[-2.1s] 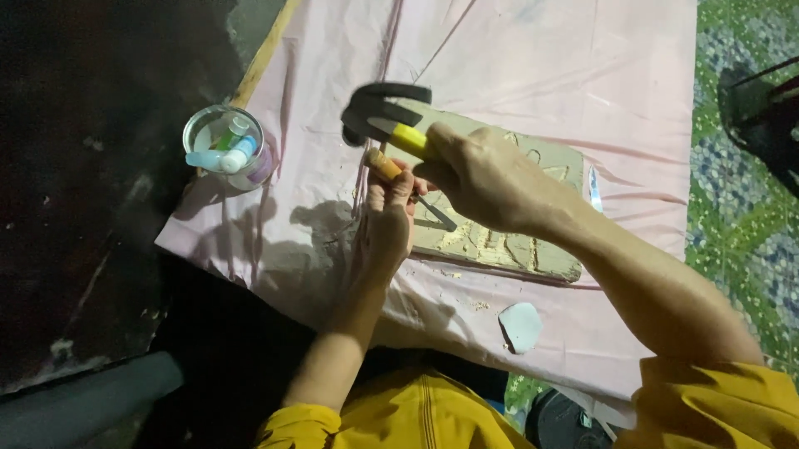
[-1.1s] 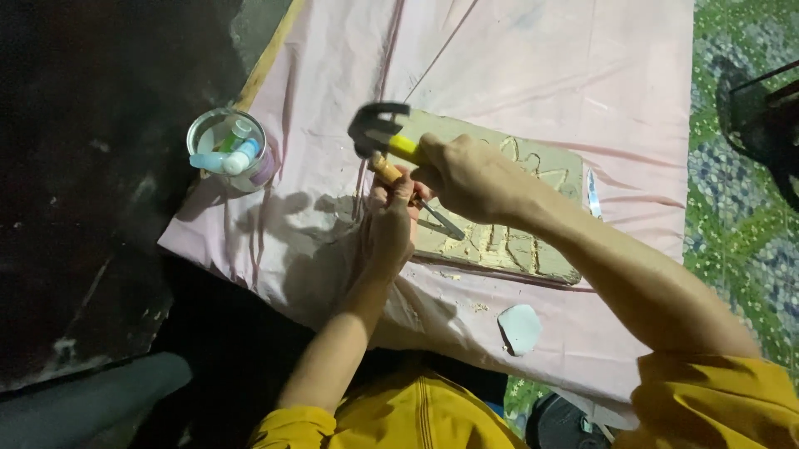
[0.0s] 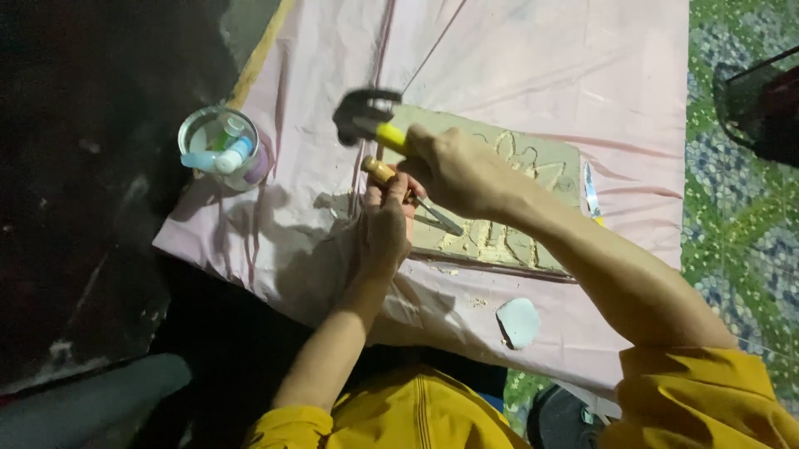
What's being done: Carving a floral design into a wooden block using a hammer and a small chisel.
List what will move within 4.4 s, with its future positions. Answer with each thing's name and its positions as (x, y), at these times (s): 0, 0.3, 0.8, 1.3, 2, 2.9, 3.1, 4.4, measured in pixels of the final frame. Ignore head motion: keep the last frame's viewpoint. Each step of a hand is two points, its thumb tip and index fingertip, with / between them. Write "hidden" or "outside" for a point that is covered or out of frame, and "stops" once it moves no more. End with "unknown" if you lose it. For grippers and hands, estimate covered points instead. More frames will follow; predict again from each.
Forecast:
claw hammer with yellow and black handle: (395, 138) (418, 132) (493, 171) (505, 178) (510, 180) (470, 173) (460, 164) (362, 142)
left hand: (400, 172)/(399, 169) (388, 166)/(394, 169) (407, 166)/(407, 161) (420, 176)/(419, 174) (400, 185)/(396, 182) (404, 188)/(400, 185) (405, 188)/(399, 185) (401, 194)/(404, 209)
right hand: (403, 167)/(415, 165) (427, 165)/(433, 166) (489, 193)/(493, 203) (498, 201)/(498, 209) (500, 202)/(500, 209) (466, 198)/(469, 205) (460, 190)/(464, 198) (393, 183)/(393, 171)

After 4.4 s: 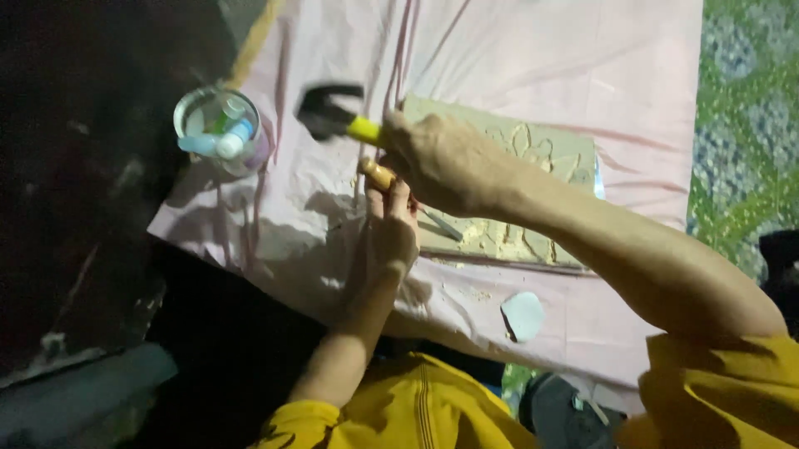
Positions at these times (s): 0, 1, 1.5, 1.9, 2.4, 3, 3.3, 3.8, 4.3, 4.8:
claw hammer with yellow and black handle: (370, 131) (408, 141) (399, 163) (423, 153) (503, 172) (504, 159) (493, 164) (476, 155) (518, 158) (603, 208)
small chisel with wooden handle: (408, 200) (410, 199) (418, 207) (409, 193) (433, 197) (451, 196) (451, 195) (434, 191) (427, 190) (479, 184)
left hand: (408, 185)/(410, 201) (411, 181)/(405, 174) (413, 190)/(414, 191) (407, 175)/(401, 176) (440, 179)/(437, 173) (465, 186)/(459, 179) (463, 186)/(456, 177) (443, 172)/(439, 172) (424, 166)/(420, 165) (484, 173)/(485, 176)
right hand: (402, 175)/(401, 162) (419, 173)/(431, 171) (417, 178)/(420, 186) (434, 190)/(440, 192) (498, 195)/(503, 204) (494, 185)/(504, 196) (491, 195)/(496, 197) (479, 189)/(488, 196) (511, 188)/(518, 196) (586, 226)/(586, 232)

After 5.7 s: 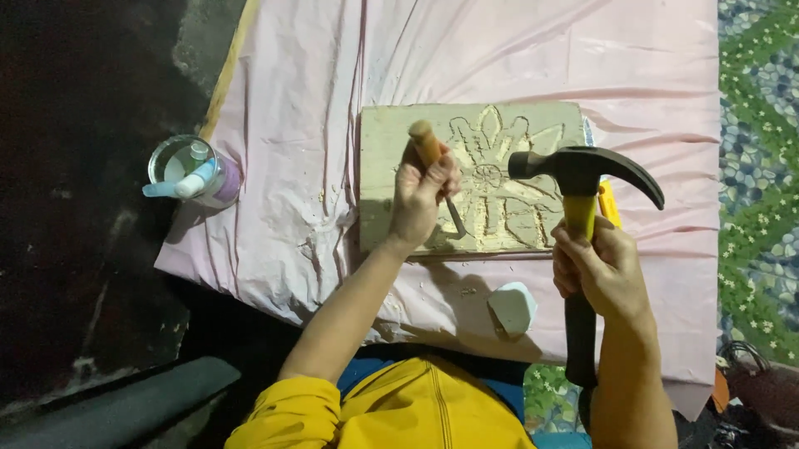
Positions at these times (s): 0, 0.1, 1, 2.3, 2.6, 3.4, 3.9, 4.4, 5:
claw hammer with yellow and black handle: (579, 217) (581, 219) (624, 274) (659, 319) (651, 321) (657, 310) (644, 302) (628, 299) (619, 300)
small chisel with wooden handle: (439, 176) (431, 165) (519, 250) (535, 256) (533, 251) (525, 246) (514, 242) (501, 240) (493, 237)
left hand: (444, 155)/(445, 147) (435, 142)/(435, 127) (551, 255)/(564, 248) (563, 254)/(570, 244) (566, 249)/(568, 241) (554, 250)/(553, 244) (538, 249)/(544, 240) (526, 242)/(535, 226) (524, 240)/(536, 226)
right hand: (561, 230)/(560, 246) (564, 232)/(560, 245) (596, 279)/(589, 298) (638, 333)/(614, 344) (631, 329)/(614, 343) (629, 312)/(615, 324) (611, 305)/(606, 323) (600, 302)/(597, 320) (599, 300)/(594, 320)

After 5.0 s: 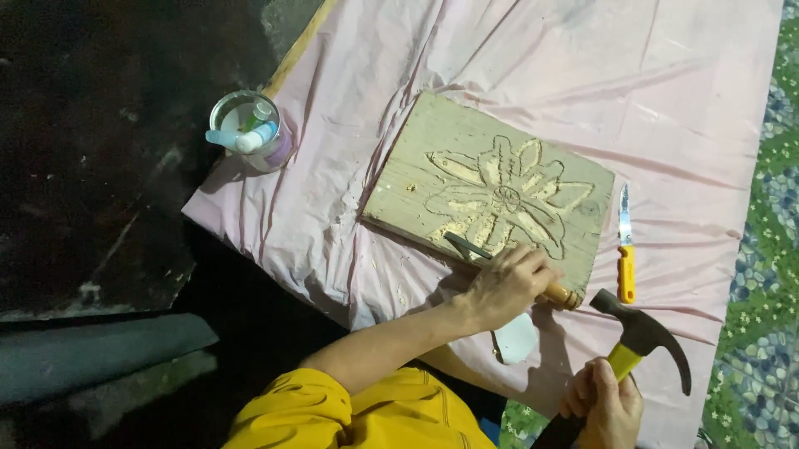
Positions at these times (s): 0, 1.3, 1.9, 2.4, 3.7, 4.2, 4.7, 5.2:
claw hammer with yellow and black handle: (622, 360) (616, 356) (622, 352) (615, 342) (621, 336) (631, 336) (613, 263) (557, 212)
small chisel with wooden handle: (514, 269) (518, 265) (518, 262) (511, 257) (507, 258) (516, 252) (451, 166) (425, 173)
left hand: (545, 280)/(560, 269) (542, 268)/(570, 260) (548, 267)/(571, 257) (544, 266)/(562, 249) (538, 267)/(559, 253) (558, 258)/(574, 232) (455, 155)/(465, 143) (421, 155)/(441, 141)
right hand: (603, 355)/(593, 374) (597, 354)/(586, 367) (602, 351)/(590, 359) (595, 338)/(585, 354) (595, 335)/(586, 349) (608, 331)/(598, 350) (591, 277)/(578, 274) (541, 230)/(533, 231)

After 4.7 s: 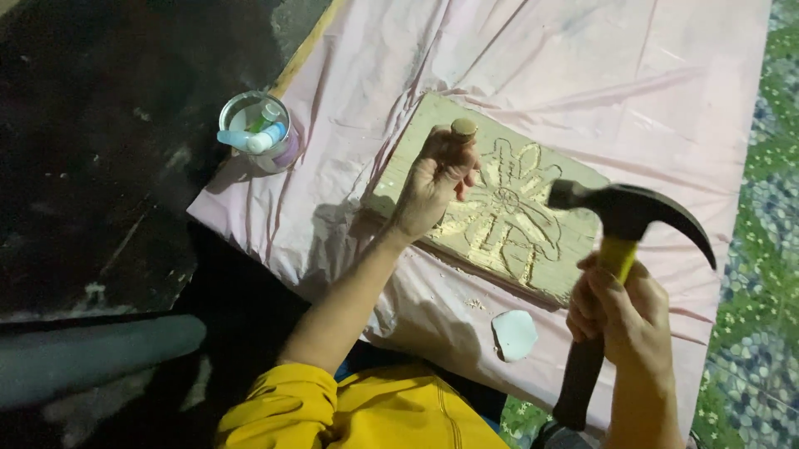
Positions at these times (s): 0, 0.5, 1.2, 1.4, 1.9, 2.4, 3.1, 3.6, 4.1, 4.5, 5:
claw hammer with yellow and black handle: (615, 261) (563, 211) (487, 175) (471, 154) (402, 147) (361, 137) (367, 163) (361, 152) (361, 161) (357, 145) (366, 168)
small chisel with wooden handle: (459, 166) (433, 173) (408, 185) (410, 184) (403, 193) (389, 191) (396, 207) (389, 203) (395, 206) (394, 204) (408, 216)
left hand: (464, 156)/(473, 144) (430, 155)/(448, 142) (415, 171)/(412, 161) (418, 176)/(412, 167) (408, 178)/(405, 175) (395, 183)/(392, 180) (383, 180)/(379, 176) (389, 184)/(373, 169) (394, 191)/(385, 180) (394, 195)/(384, 180) (404, 212)/(399, 201)
right hand: (595, 274)/(582, 271) (548, 228)/(540, 230) (476, 200)/(474, 210) (460, 184)/(464, 189) (409, 172)/(420, 173) (385, 167)/(391, 165) (389, 188)/(400, 191) (378, 176)/(383, 173) (393, 187)/(400, 191) (374, 183)/(390, 176) (387, 193)/(402, 191)

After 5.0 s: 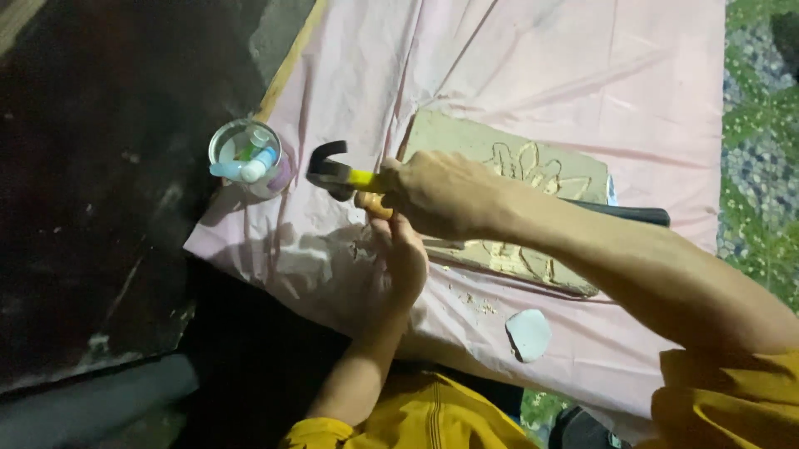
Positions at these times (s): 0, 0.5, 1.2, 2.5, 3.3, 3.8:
claw hammer with yellow and black handle: (363, 180) (431, 160) (492, 168) (394, 173) (429, 173) (400, 172)
small chisel with wooden handle: (404, 220) (400, 203) (430, 201) (407, 214) (408, 213) (417, 217)
left hand: (400, 216)/(394, 205) (402, 178)/(394, 175) (442, 187)/(434, 185) (405, 201)/(387, 185) (400, 187)/(395, 185) (403, 186)/(400, 185)
right hand: (388, 203)/(402, 199) (443, 188)/(448, 190) (484, 205)/(497, 212) (414, 203)/(427, 216) (437, 200)/(444, 200) (419, 198)/(432, 204)

